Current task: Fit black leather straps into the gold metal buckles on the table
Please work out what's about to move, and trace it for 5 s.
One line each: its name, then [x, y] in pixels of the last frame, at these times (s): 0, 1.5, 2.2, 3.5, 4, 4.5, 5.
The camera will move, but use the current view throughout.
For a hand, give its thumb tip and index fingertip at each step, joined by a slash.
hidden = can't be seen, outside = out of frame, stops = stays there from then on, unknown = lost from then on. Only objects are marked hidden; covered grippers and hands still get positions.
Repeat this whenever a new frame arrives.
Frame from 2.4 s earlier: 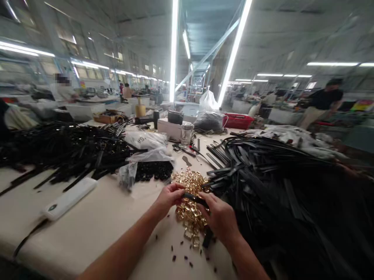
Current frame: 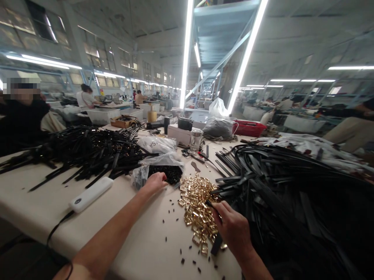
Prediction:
black leather strap: [214, 208] [205, 209] [206, 215] [208, 206] [209, 207] stops
left hand: [166, 183]/[166, 181] [201, 207]/[199, 205] [205, 214]/[200, 212] [176, 189]/[178, 190] [183, 190]/[186, 191] [183, 191]/[186, 192] [186, 188]/[187, 191]
right hand: [213, 208]/[212, 209] [206, 210]/[206, 215] [199, 217]/[199, 206] [212, 208]/[211, 210] stops

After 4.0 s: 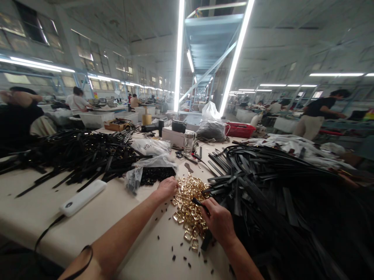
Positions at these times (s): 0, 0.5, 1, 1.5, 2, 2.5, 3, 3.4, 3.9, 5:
gold metal buckle: hidden hidden [179, 185] [186, 192] [190, 196] [190, 201] [192, 200] [194, 200] [195, 203] [195, 203]
left hand: [176, 190]/[178, 192] [176, 191]/[178, 192] [179, 188]/[179, 191] [187, 193]/[185, 191] [190, 198]/[188, 194] [192, 199]/[189, 195] [193, 201]/[191, 195] [192, 197]/[191, 196] [194, 201]/[191, 199] [195, 202]/[196, 199]
right hand: [202, 206]/[202, 208] [202, 207]/[202, 209] [201, 208]/[200, 210] [201, 208]/[200, 210] [201, 206]/[199, 208] [197, 209]/[197, 213] [197, 207]/[198, 212] [198, 206]/[199, 212] [199, 207]/[198, 209] [196, 208]/[194, 208]

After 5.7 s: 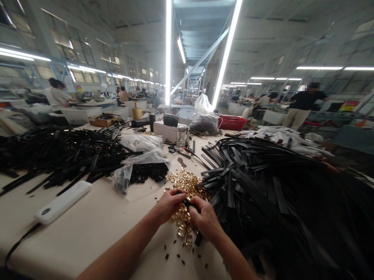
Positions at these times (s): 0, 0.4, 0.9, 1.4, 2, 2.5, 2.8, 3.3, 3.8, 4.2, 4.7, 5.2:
black leather strap: [189, 204] [187, 201] [188, 199] [188, 200] [190, 202] [187, 197] [187, 196] [187, 196] [188, 196] [190, 200] [190, 210] [184, 196]
left hand: [186, 195]/[185, 194] [187, 196]/[184, 194] [187, 199]/[186, 195] [189, 201]/[186, 197] [188, 199]/[185, 199] [188, 197]/[188, 194] [189, 198]/[188, 195] [188, 198]/[188, 195] [187, 199]/[187, 196] [188, 200]/[191, 196] [190, 212]/[188, 209] [185, 196]/[183, 197]
right hand: [191, 208]/[189, 210] [188, 204]/[187, 210] [190, 202]/[189, 207] [188, 203]/[191, 211] [188, 203]/[192, 212] [193, 202]/[192, 208] [192, 201]/[191, 206] [193, 201]/[191, 206] [192, 199]/[194, 206] [193, 201]/[196, 209] [194, 202]/[197, 210] [191, 203]/[191, 203]

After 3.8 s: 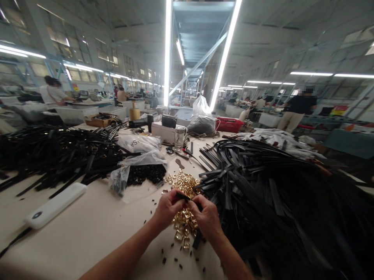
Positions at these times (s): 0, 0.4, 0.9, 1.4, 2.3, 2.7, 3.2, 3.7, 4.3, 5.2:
black leather strap: [186, 198] [188, 203] [188, 212] [182, 199] [198, 184] [194, 185] [194, 185] [186, 190] [188, 189] [184, 191]
gold metal buckle: [188, 201] [189, 201] [190, 207] [186, 199] [196, 193] [195, 192] [194, 193] [187, 199] [189, 198] [187, 200]
small black keeper loop: hidden hidden hidden hidden hidden hidden hidden [163, 185] [179, 196] [183, 199]
left hand: [185, 202]/[185, 198] [186, 203]/[189, 198] [188, 215]/[186, 212] [183, 199]/[181, 199] [166, 183]/[166, 185] [139, 178]/[142, 177] [140, 184]/[142, 181] [166, 186]/[164, 187] [181, 194]/[181, 192] [183, 198]/[182, 197]
right hand: [190, 202]/[192, 209] [191, 203]/[194, 212] [192, 205]/[195, 213] [189, 206]/[189, 206] [195, 197]/[192, 198] [196, 197]/[196, 203] [194, 198]/[195, 203] [190, 202]/[189, 209] stops

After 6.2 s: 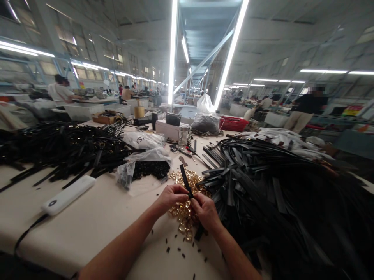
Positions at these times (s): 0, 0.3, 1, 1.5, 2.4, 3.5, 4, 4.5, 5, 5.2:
left hand: [189, 198]/[188, 195] [189, 199]/[188, 197] [190, 198]/[189, 196] [190, 198]/[193, 199] [187, 188]/[187, 190] [191, 191]/[192, 192] [193, 195]/[193, 193] [191, 196]/[189, 195] [192, 198]/[192, 197] [193, 199]/[190, 201]
right hand: [192, 198]/[191, 203] [191, 200]/[191, 206] [191, 198]/[186, 196] [191, 196]/[187, 196] [193, 199]/[192, 205] unknown

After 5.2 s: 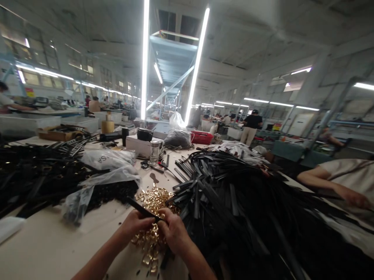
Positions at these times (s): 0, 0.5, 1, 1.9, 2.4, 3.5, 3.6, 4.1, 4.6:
black leather strap: [149, 215] [139, 214] [143, 213] [169, 206] [168, 197] [152, 217] stops
left hand: [157, 219]/[155, 222] [146, 223]/[149, 221] [147, 222]/[150, 218] [126, 196]/[124, 190] [139, 207]/[139, 200] [143, 208]/[141, 212] [142, 208]/[141, 212] [143, 209]/[143, 213] [145, 209]/[145, 215]
right hand: [160, 222]/[157, 214] [150, 227]/[147, 218] [152, 226]/[150, 222] [171, 212]/[167, 208] [169, 200]/[165, 200] [151, 219]/[152, 214] [151, 220]/[151, 215] [151, 220]/[152, 220] [155, 222]/[156, 225]

